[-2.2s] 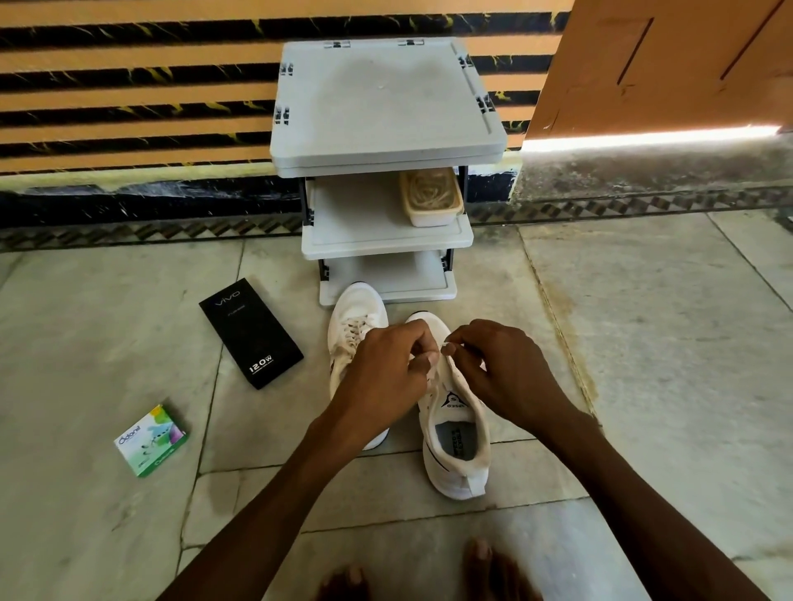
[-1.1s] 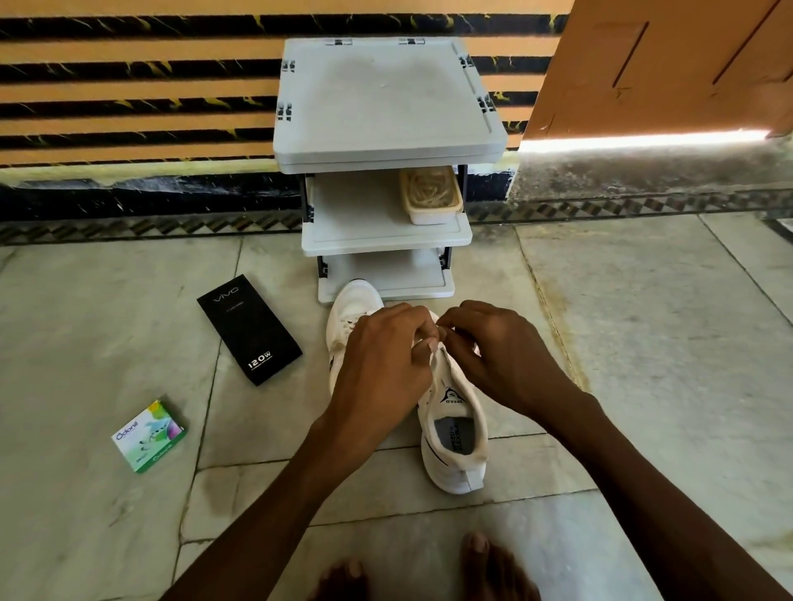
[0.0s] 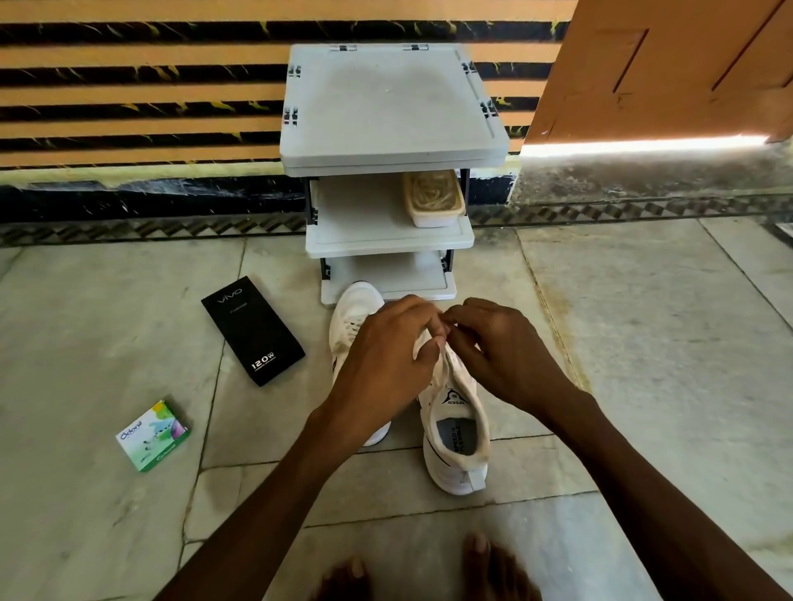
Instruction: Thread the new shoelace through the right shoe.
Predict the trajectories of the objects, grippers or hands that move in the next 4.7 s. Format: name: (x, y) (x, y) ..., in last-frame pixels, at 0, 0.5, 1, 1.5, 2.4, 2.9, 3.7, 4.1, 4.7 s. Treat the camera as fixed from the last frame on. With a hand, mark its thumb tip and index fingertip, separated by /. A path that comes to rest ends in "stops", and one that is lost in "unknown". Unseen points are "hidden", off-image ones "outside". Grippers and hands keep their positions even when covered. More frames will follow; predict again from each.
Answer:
white shoelace: (442, 332) (454, 319) (442, 340) (437, 354) (418, 329) (409, 333) (389, 259) (376, 257) (411, 315)
left hand: (440, 337)/(442, 339) (425, 304)/(428, 308) (421, 345)/(425, 346) (429, 357)/(430, 361) (409, 325)/(412, 320) (400, 323)/(398, 321) (352, 246)/(359, 245) (277, 257)/(284, 257) (365, 280)/(377, 254)
right hand: (449, 325)/(439, 329) (483, 341)/(474, 348) (460, 344)/(454, 349) (443, 354)/(437, 350) (424, 328)/(420, 324) (410, 325)/(408, 325) (407, 256)/(404, 296) (446, 237)/(447, 289) (437, 267)/(432, 307)

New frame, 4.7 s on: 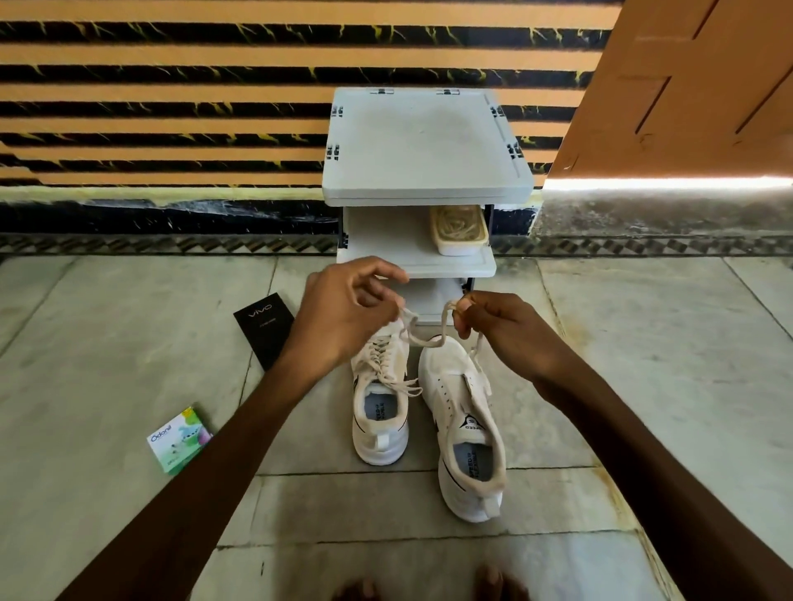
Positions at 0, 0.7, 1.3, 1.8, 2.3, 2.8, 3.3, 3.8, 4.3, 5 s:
white shoelace: (436, 340) (436, 349) (387, 320) (471, 359) (475, 360) (487, 337) (558, 325) (595, 410) (567, 399) (557, 398)
left hand: (395, 304)/(407, 281) (434, 321)/(440, 316) (316, 311)/(321, 320) (475, 332)/(484, 320) (483, 327)/(491, 333) (498, 287)/(497, 286) (561, 289)/(567, 284) (495, 347)/(491, 342) (449, 365)/(455, 358) (459, 386)/(436, 393)
right hand: (462, 296)/(456, 333) (443, 313)/(441, 349) (465, 316)/(474, 355) (473, 317)/(480, 353) (493, 317)/(490, 354) (535, 295)/(530, 337) (569, 331)/(568, 373) (490, 369)/(491, 368) (460, 375)/(460, 376) (454, 374)/(453, 381)

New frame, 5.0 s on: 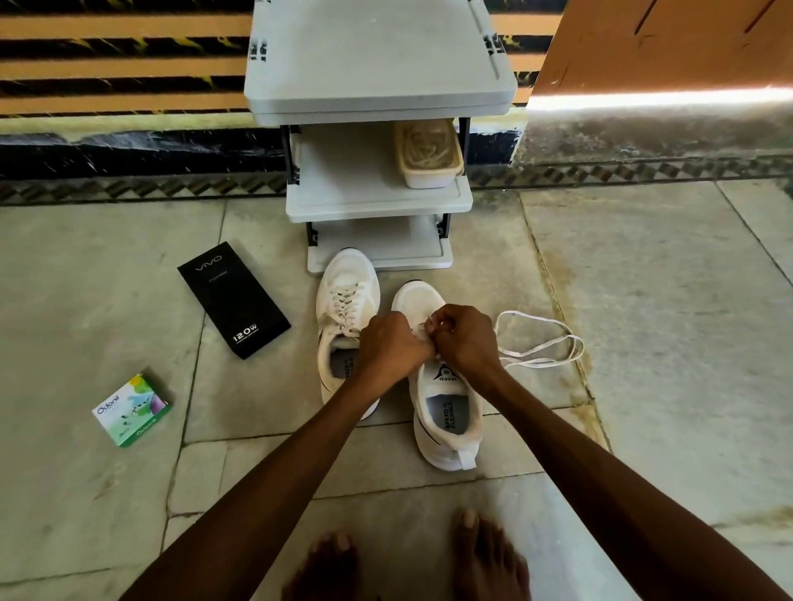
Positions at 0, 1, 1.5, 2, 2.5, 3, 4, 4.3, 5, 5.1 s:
white shoelace: (538, 343) (535, 341) (536, 341) (534, 341) (532, 340) (532, 339) (525, 344) (524, 345) (498, 330) (496, 328)
left hand: (432, 337)/(408, 345) (425, 337)/(409, 335) (410, 335)/(403, 328) (409, 329)/(402, 322) (404, 332)/(403, 322) (406, 323)/(405, 321) (367, 216)/(366, 211) (391, 327)/(401, 304) (406, 216)/(416, 217) (420, 223)/(446, 235)
right hand: (428, 323)/(426, 330) (426, 330)/(416, 332) (426, 327)/(423, 327) (422, 320)/(422, 329) (419, 323)/(428, 340) (422, 313)/(422, 332) (417, 357)/(426, 352) stops

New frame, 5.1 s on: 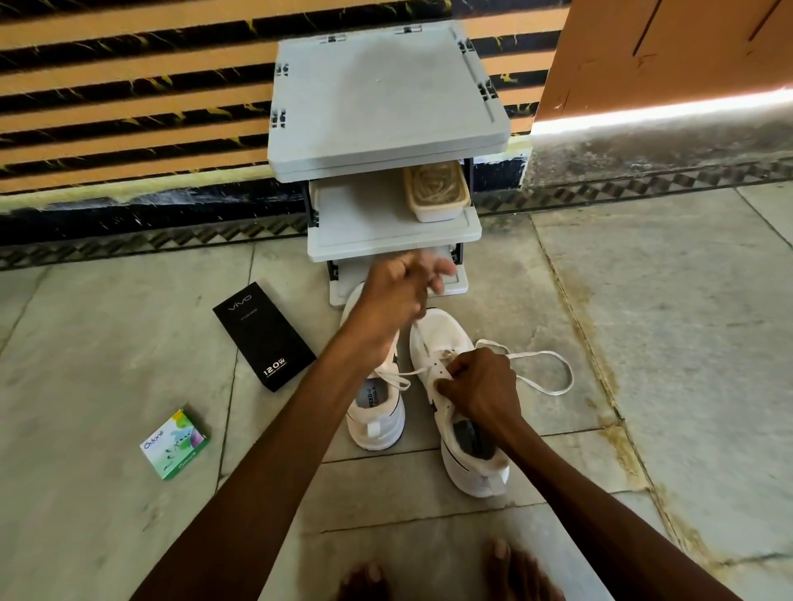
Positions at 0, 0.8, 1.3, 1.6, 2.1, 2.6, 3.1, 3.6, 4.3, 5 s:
white shoelace: (508, 354) (431, 282) (527, 366) (525, 365) (445, 313) (425, 352) (416, 356) (451, 340) (399, 337) (396, 336)
left hand: (429, 259)/(454, 269) (417, 224)/(411, 219) (432, 356)/(415, 346) (436, 339)/(435, 350) (405, 294)/(393, 331) (428, 301)/(432, 296) (445, 297)/(444, 314) (444, 327)/(449, 329) (456, 347)/(449, 336) (456, 349)/(454, 347)
right hand: (439, 381)/(443, 382) (438, 381)/(444, 382) (440, 379)/(446, 377) (441, 379)/(449, 378) (459, 361)/(455, 380) (485, 299)/(482, 309) (481, 306)/(483, 299) (465, 338)/(476, 332) (492, 374)/(471, 356) (498, 375)/(471, 356)

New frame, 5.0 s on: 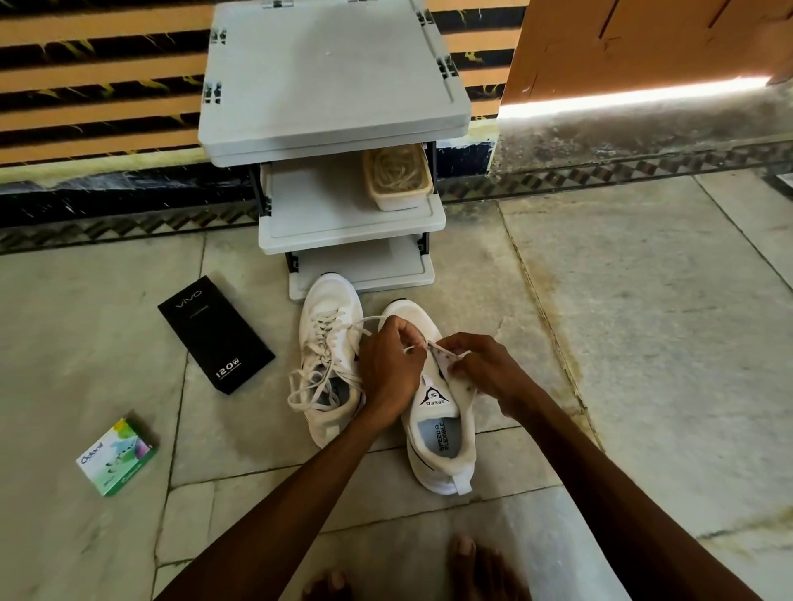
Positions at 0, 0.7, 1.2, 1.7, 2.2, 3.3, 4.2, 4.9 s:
white shoelace: (357, 332) (358, 331) (361, 334) (364, 334) (367, 326) (421, 317) (443, 282) (434, 321)
left hand: (420, 343)/(417, 342) (420, 348)/(414, 328) (427, 348)/(404, 324) (432, 340)/(393, 314) (431, 354)/(402, 306) (434, 284)/(437, 274) (428, 380)/(420, 327) (428, 378)/(416, 315)
right hand: (463, 370)/(436, 351) (466, 360)/(435, 354) (448, 353)/(432, 348) (437, 350)/(431, 347) (470, 300)/(458, 297) (433, 340)/(445, 341) (472, 211)/(470, 243) (432, 337)/(441, 345)

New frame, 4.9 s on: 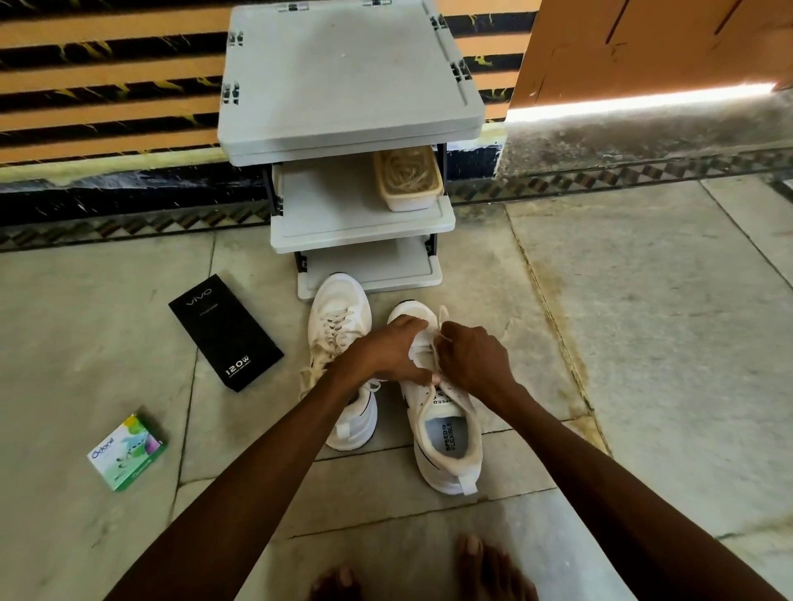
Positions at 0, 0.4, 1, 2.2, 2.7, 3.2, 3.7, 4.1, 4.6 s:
white shoelace: (442, 322) (444, 302) (446, 297) (459, 355) (459, 355) (466, 329) (430, 328) (435, 332) (457, 264)
left hand: (437, 378)/(425, 316) (440, 380)/(428, 324) (439, 386)/(429, 326) (428, 319)/(435, 322) (406, 288)/(428, 295) (456, 304)/(473, 306) (438, 287)/(445, 316) (437, 283)/(446, 315) (404, 226)/(436, 236)
right hand: (440, 337)/(449, 346) (452, 307)/(459, 326) (453, 282)/(465, 309) (498, 280)/(485, 300) (487, 310)/(481, 310) (461, 229)/(439, 239) (450, 242)/(439, 239) (467, 230)/(465, 224) (458, 181)/(451, 186)

